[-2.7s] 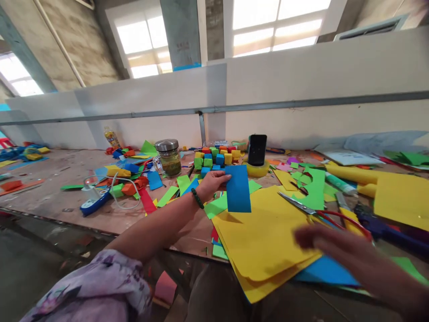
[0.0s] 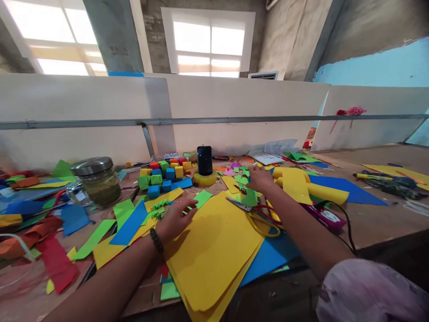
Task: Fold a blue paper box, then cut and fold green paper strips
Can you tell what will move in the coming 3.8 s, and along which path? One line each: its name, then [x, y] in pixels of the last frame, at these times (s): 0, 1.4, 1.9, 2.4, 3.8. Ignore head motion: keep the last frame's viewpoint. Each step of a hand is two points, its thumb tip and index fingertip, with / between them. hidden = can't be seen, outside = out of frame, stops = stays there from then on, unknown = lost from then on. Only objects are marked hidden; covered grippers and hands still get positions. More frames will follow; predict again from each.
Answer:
small yellow paper piece: [230, 183] [213, 211] [224, 193] [231, 181] [234, 187]
left hand: [197, 209]/[198, 205] [197, 203]/[195, 191] [199, 208]/[198, 196] [198, 212]/[200, 205] [197, 214]/[200, 213]
right hand: [243, 180]/[245, 173] [222, 195]/[226, 201] unknown

